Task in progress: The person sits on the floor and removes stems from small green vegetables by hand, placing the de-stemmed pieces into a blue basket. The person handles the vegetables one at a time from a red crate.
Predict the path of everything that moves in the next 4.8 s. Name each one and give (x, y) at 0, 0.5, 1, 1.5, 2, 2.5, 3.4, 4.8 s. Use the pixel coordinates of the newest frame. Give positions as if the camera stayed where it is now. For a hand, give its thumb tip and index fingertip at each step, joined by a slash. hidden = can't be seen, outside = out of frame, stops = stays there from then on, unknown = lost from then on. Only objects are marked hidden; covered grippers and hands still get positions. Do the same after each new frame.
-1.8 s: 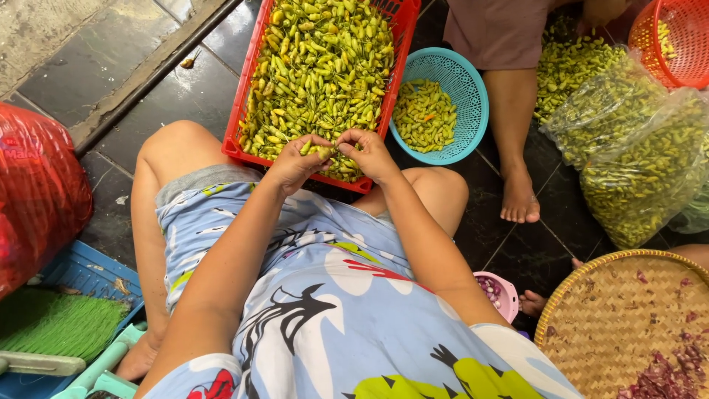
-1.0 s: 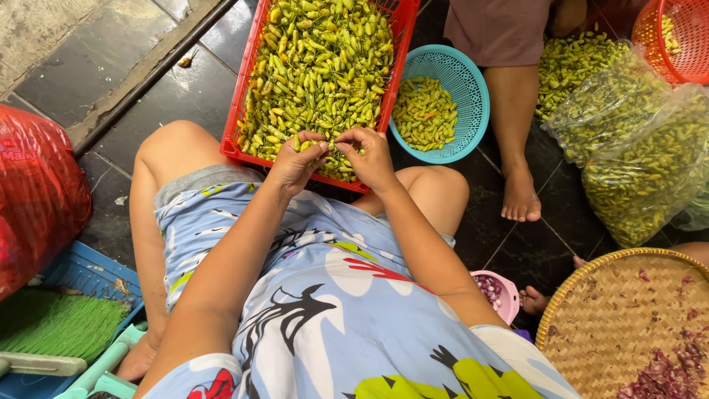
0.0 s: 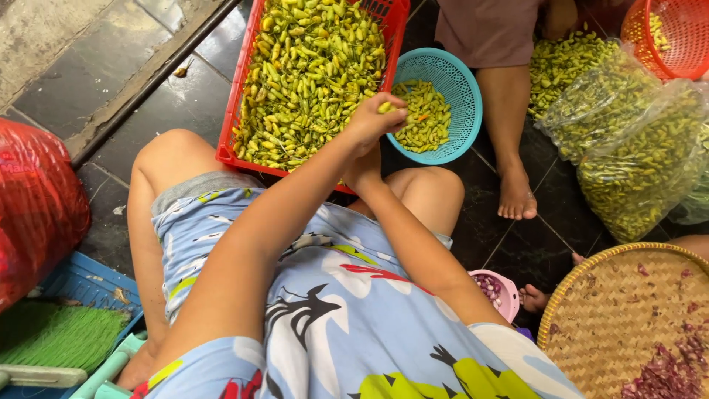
handful of small green chilies: hidden hidden (309, 145) (301, 148) (297, 145) (292, 143) (293, 143) (316, 159)
left hand: (408, 110)/(404, 101) (361, 136)/(352, 128) (313, 145)/(316, 143) (313, 146)/(307, 137) (308, 141)/(311, 138) (308, 136)/(305, 135) (302, 141)/(303, 135) (331, 158)/(329, 151)
right hand: (347, 145)/(348, 147) (354, 138)/(360, 138) (331, 142)/(331, 145) (317, 148)/(321, 141) (316, 143)/(317, 143) (316, 144)/(314, 141) (319, 146)/(319, 141) (339, 136)/(335, 149)

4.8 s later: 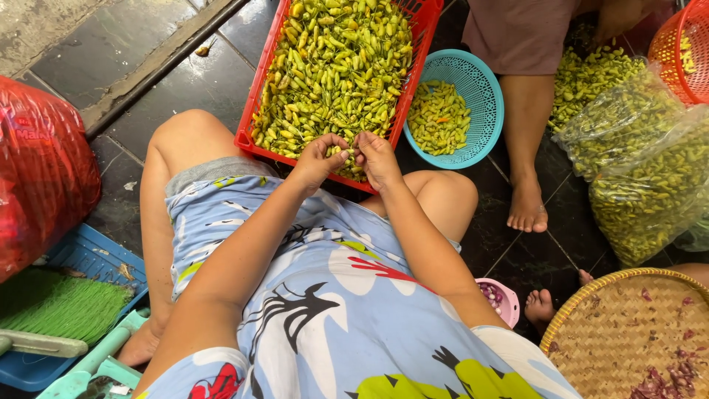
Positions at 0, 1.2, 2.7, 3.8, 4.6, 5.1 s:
handful of small green chilies: (335, 152) (324, 136) (295, 131) (298, 133) (323, 143) (312, 136)
left hand: (349, 153)/(349, 145) (339, 128)/(336, 128) (296, 113)/(305, 107) (299, 114)/(301, 114) (346, 145)/(343, 142) (329, 136)/(327, 126)
right hand: (360, 130)/(354, 143) (343, 129)/(339, 122) (362, 153)/(337, 118) (345, 146)/(342, 140) (347, 124)/(345, 135) (348, 140)/(350, 138)

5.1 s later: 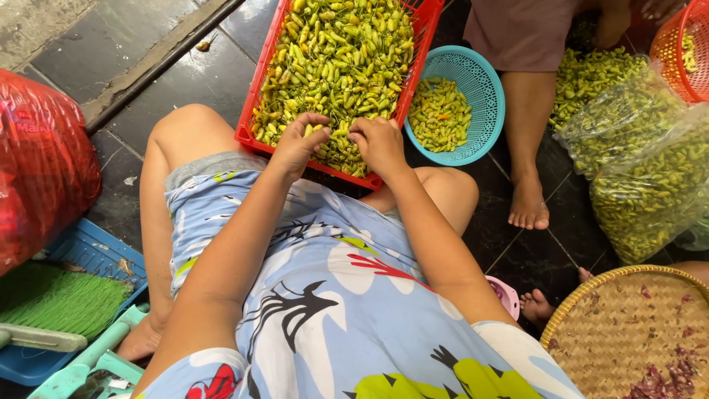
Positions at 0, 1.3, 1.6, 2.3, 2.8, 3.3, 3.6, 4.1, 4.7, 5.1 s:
handful of small green chilies: (312, 131) (317, 127) (298, 123) (323, 125) (342, 139) (375, 113) (403, 112) (392, 120) (339, 147) (296, 156)
left hand: (329, 131)/(327, 122) (337, 121)/(335, 119) (303, 109)/(302, 105) (342, 121)/(338, 117) (360, 140)/(358, 139) (385, 102)/(387, 85) (408, 92)/(409, 91) (390, 90)/(391, 100) (353, 134)/(355, 138) (301, 132)/(301, 135)
right hand: (349, 135)/(351, 134) (340, 124)/(343, 120) (336, 130)/(329, 124) (345, 118)/(345, 112) (370, 136)/(369, 138) (359, 147)/(365, 144) (359, 144)/(366, 148) (372, 144)/(374, 142) (367, 131)/(366, 133) (337, 134)/(336, 125)

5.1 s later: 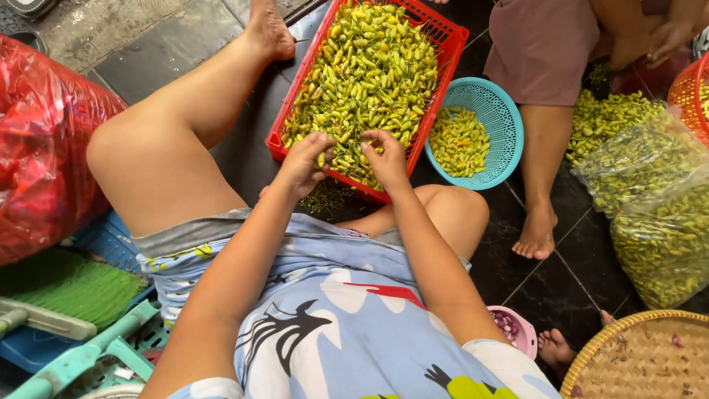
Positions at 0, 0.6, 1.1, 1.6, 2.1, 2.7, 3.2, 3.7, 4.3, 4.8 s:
handful of small green chilies: (322, 158) (321, 146) (345, 158) (343, 166) (328, 145) (326, 149) (322, 147) (341, 153) hidden hidden
left hand: (330, 137)/(330, 140) (319, 119)/(330, 128) (360, 144)/(360, 146) (346, 141)/(351, 149) (332, 130)/(336, 129) (335, 123)/(337, 128) (325, 129)/(330, 128) (352, 141)/(350, 140) (474, 87)/(469, 97) (309, 106)/(311, 100)
right hand: (362, 143)/(362, 135) (344, 133)/(344, 126) (360, 149)/(372, 153) (372, 140)/(377, 142) (360, 134)/(361, 129) (354, 137)/(354, 128) (354, 144)/(354, 135) (369, 142)/(366, 143) (387, 151)/(389, 147) (349, 150)/(348, 146)

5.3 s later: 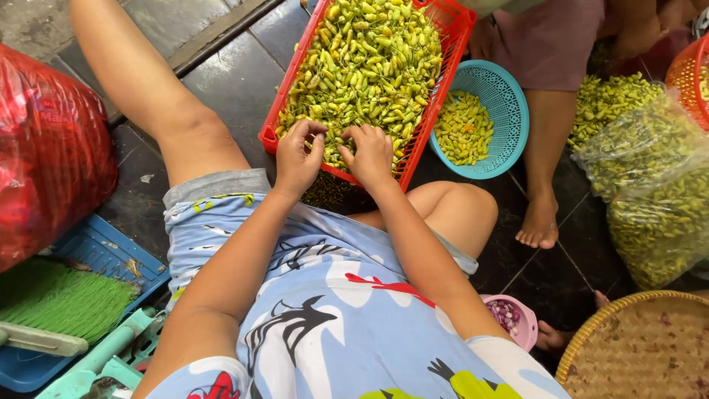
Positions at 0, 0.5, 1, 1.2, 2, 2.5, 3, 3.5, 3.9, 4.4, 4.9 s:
handful of small green chilies: hidden hidden (320, 142) (311, 137) (322, 140) (303, 134) (313, 141) (310, 137) (307, 140) (323, 145) (314, 141)
left hand: (320, 132)/(325, 130) (330, 153)/(322, 153) (335, 141)/(335, 137) (321, 129)/(321, 124) (330, 137)/(329, 131) (301, 124)/(302, 118) (333, 136)/(330, 132) (322, 131)/(324, 126) (323, 135)/(322, 129) (339, 139)/(341, 137) (316, 129)/(320, 125)
right hand: (340, 149)/(345, 138) (334, 154)/(341, 150) (340, 141)/(339, 138) (342, 138)/(340, 137) (336, 142)/(337, 142) (335, 140)/(327, 140) (328, 145)/(333, 138) (344, 142)/(342, 133) (340, 157)/(342, 152) (350, 138)/(348, 141) (344, 157)/(347, 150)

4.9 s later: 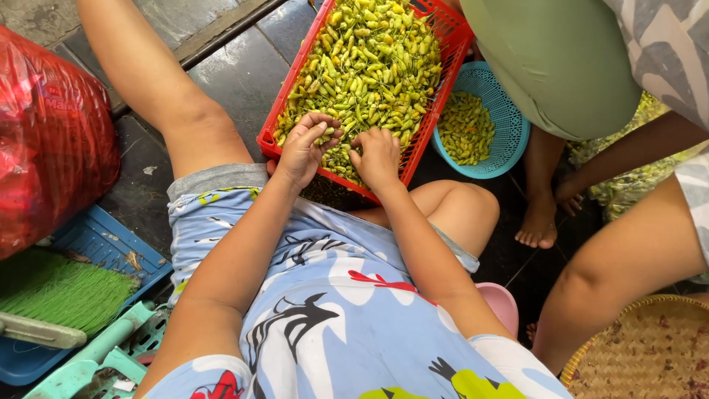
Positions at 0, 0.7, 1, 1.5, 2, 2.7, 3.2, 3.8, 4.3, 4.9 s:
handful of small green chilies: (322, 135) (329, 137) (331, 141) (319, 134) (321, 132) (333, 140) (322, 132) (328, 142) (334, 142) (340, 152)
left hand: (325, 124)/(329, 120) (348, 136)/(344, 124) (352, 143)/(349, 132) (316, 115)/(324, 117) (335, 125)/(336, 119) (349, 139)/(350, 137) (337, 124)/(340, 124) (343, 134)/(342, 137) (351, 138)/(352, 140) (356, 151)/(357, 151)
right hand: (350, 153)/(354, 146) (351, 139)/(355, 134) (355, 135)/(355, 141) (356, 137)/(349, 130) (357, 130)/(353, 123) (361, 131)/(359, 141) (347, 144)/(353, 137) (349, 141)/(348, 146) (364, 136)/(362, 137) (369, 133)/(368, 147)

